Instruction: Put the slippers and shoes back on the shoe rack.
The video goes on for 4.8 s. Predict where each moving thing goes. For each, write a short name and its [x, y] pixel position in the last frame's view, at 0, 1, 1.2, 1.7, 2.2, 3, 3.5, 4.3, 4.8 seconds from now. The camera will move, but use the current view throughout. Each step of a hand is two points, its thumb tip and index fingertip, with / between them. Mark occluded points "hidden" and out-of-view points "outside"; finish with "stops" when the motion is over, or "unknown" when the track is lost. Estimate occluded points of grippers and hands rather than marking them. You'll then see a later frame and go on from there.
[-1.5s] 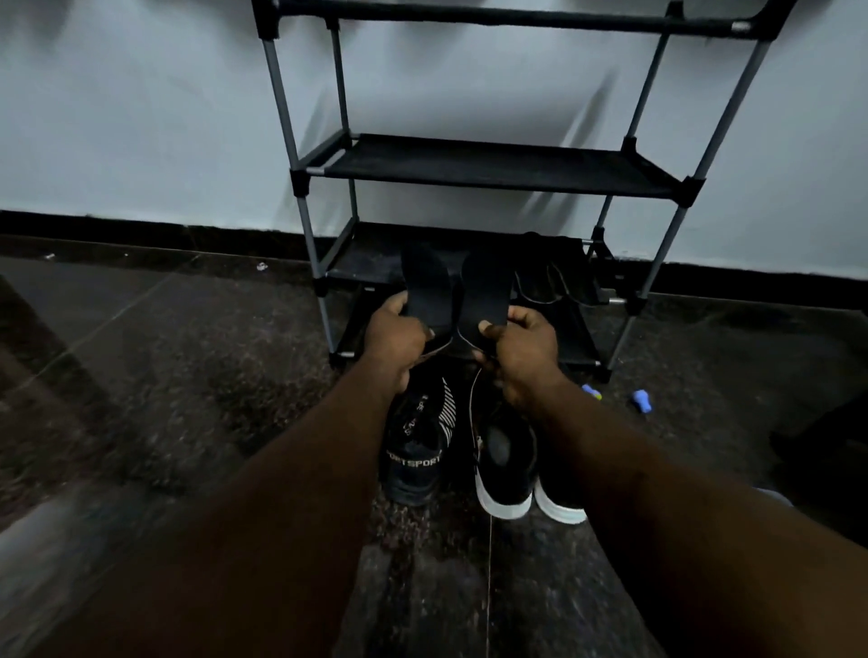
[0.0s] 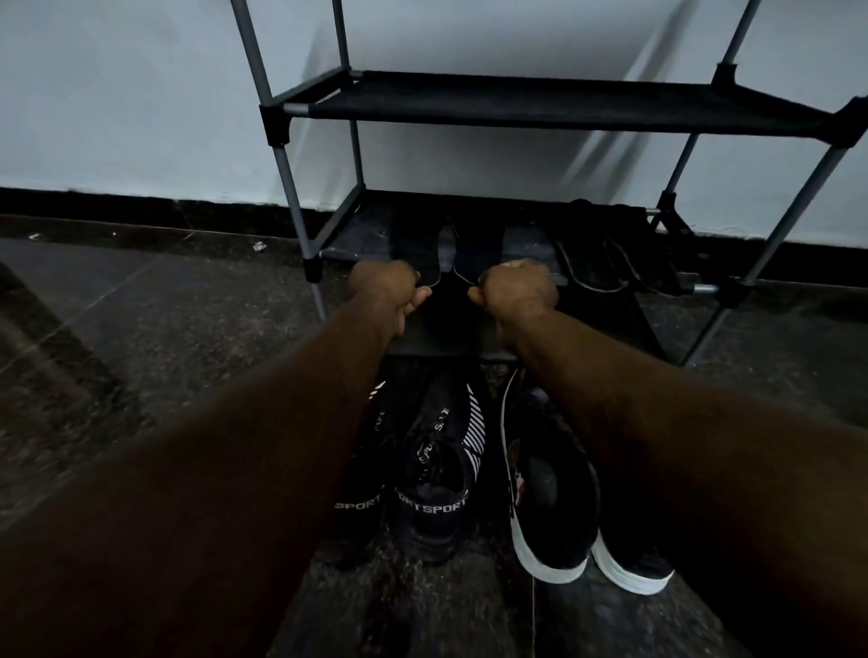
black striped sport shoe: [359, 468] [359, 468] [359, 468] [359, 468] [358, 478] hidden hidden hidden outside
black striped sport shoe: [441, 461] [441, 461] [441, 461] [441, 461] [442, 472] [482, 245] hidden outside outside
left hand: [413, 278]/[411, 277] [432, 303]/[415, 305] [418, 408]/[408, 399] [377, 490]/[352, 493] [368, 514]/[364, 491] unknown
right hand: [486, 251]/[490, 260] [482, 305]/[505, 306] [471, 400]/[477, 389] [436, 510]/[436, 489] [429, 530]/[443, 498] unknown

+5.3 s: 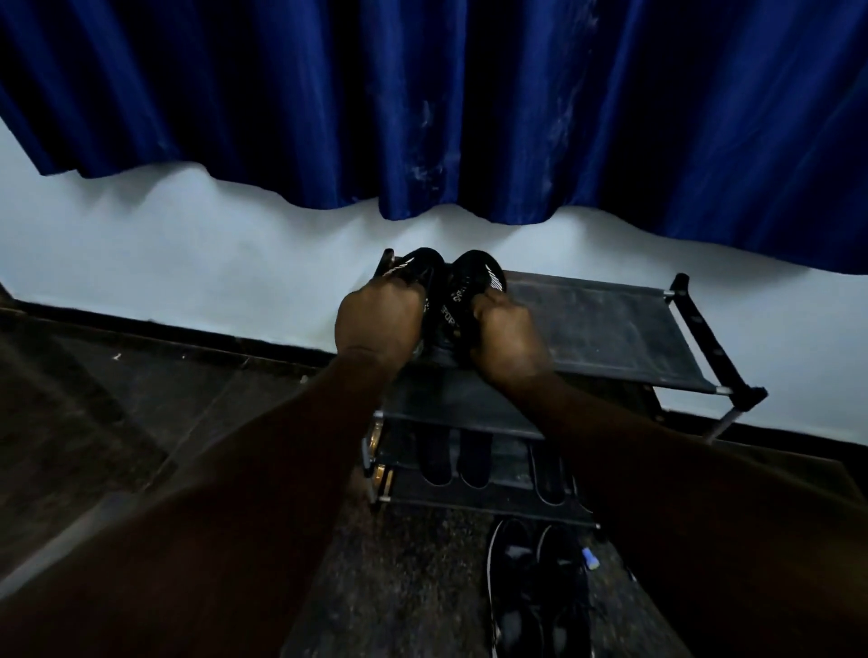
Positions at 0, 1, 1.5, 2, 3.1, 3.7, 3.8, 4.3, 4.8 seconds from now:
black sneaker with white sole: [513, 592] [513, 592] [513, 592] [513, 592] [513, 589] [535, 559] [545, 521] [611, 468] [660, 274]
black sneaker with white sole: [564, 597] [564, 597] [564, 597] [564, 597] [563, 597] [598, 573] [609, 539] [705, 478] [762, 281]
left hand: [391, 304]/[401, 292] [388, 297]/[410, 283] [417, 311]/[433, 277] [534, 484]/[546, 450] outside [580, 588]/[560, 580] [587, 555]/[572, 548] [766, 454]/[684, 433] outside/[793, 188]
right hand: [465, 337]/[470, 319] [440, 341]/[472, 323] [476, 340]/[485, 306] [559, 492]/[558, 460] outside [612, 608]/[616, 610] [628, 579]/[631, 576] [769, 452]/[741, 434] outside/[861, 209]

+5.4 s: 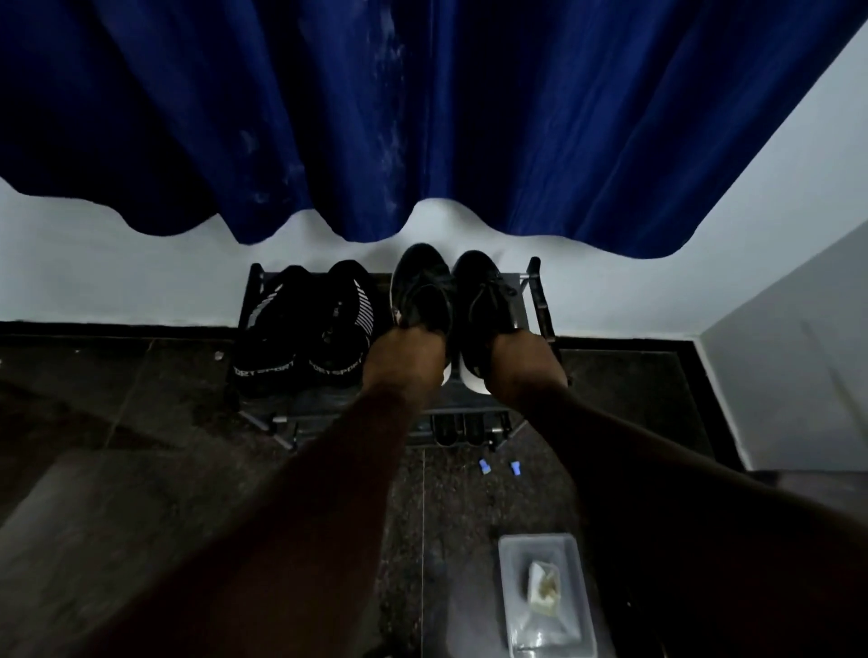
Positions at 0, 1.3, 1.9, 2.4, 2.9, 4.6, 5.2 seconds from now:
small blue bottle with yellow end: [484, 467] [484, 467] [484, 467] [484, 467] hidden hidden [520, 550]
small blue bottle: [515, 468] [515, 468] [515, 468] [515, 468] hidden [522, 493] [544, 549]
left hand: [432, 361]/[430, 349] [419, 377]/[418, 368] [465, 393]/[478, 349] [500, 434]/[510, 404] [536, 509]/[531, 480] [505, 499]/[493, 489] [518, 560]/[512, 554]
right hand: [495, 370]/[495, 359] [487, 379]/[490, 370] [532, 400]/[534, 364] [566, 456]/[559, 409] [572, 509]/[572, 494] [519, 496]/[531, 476] [548, 556]/[546, 543]

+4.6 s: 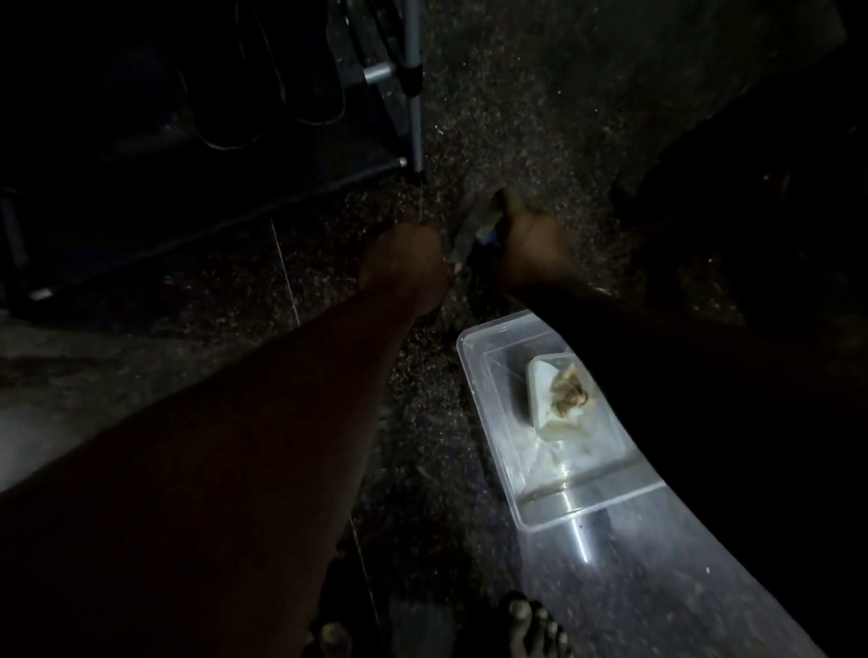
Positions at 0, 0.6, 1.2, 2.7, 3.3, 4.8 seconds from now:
small blue bottle with yellow end: hidden [499, 345] hidden [489, 361] stops
small blue bottle: [486, 237] [548, 328] [531, 336] [521, 350] stops
small white dish with stained cloth: [560, 393] [560, 393] [560, 393] [561, 392] [590, 365] [588, 332]
clear plastic box: [559, 418] [559, 418] [559, 418] [559, 418] [559, 418] [548, 366]
left hand: [452, 258]/[425, 249] [499, 364]/[484, 357] [501, 361]/[485, 367] [479, 391]/[449, 360] [482, 367]/[474, 342] [466, 358]/[451, 353]
right hand: [479, 243]/[498, 195] [561, 340]/[553, 316] [531, 335]/[546, 330] [530, 422]/[600, 360] [568, 379]/[620, 343] [607, 349]/[644, 329]

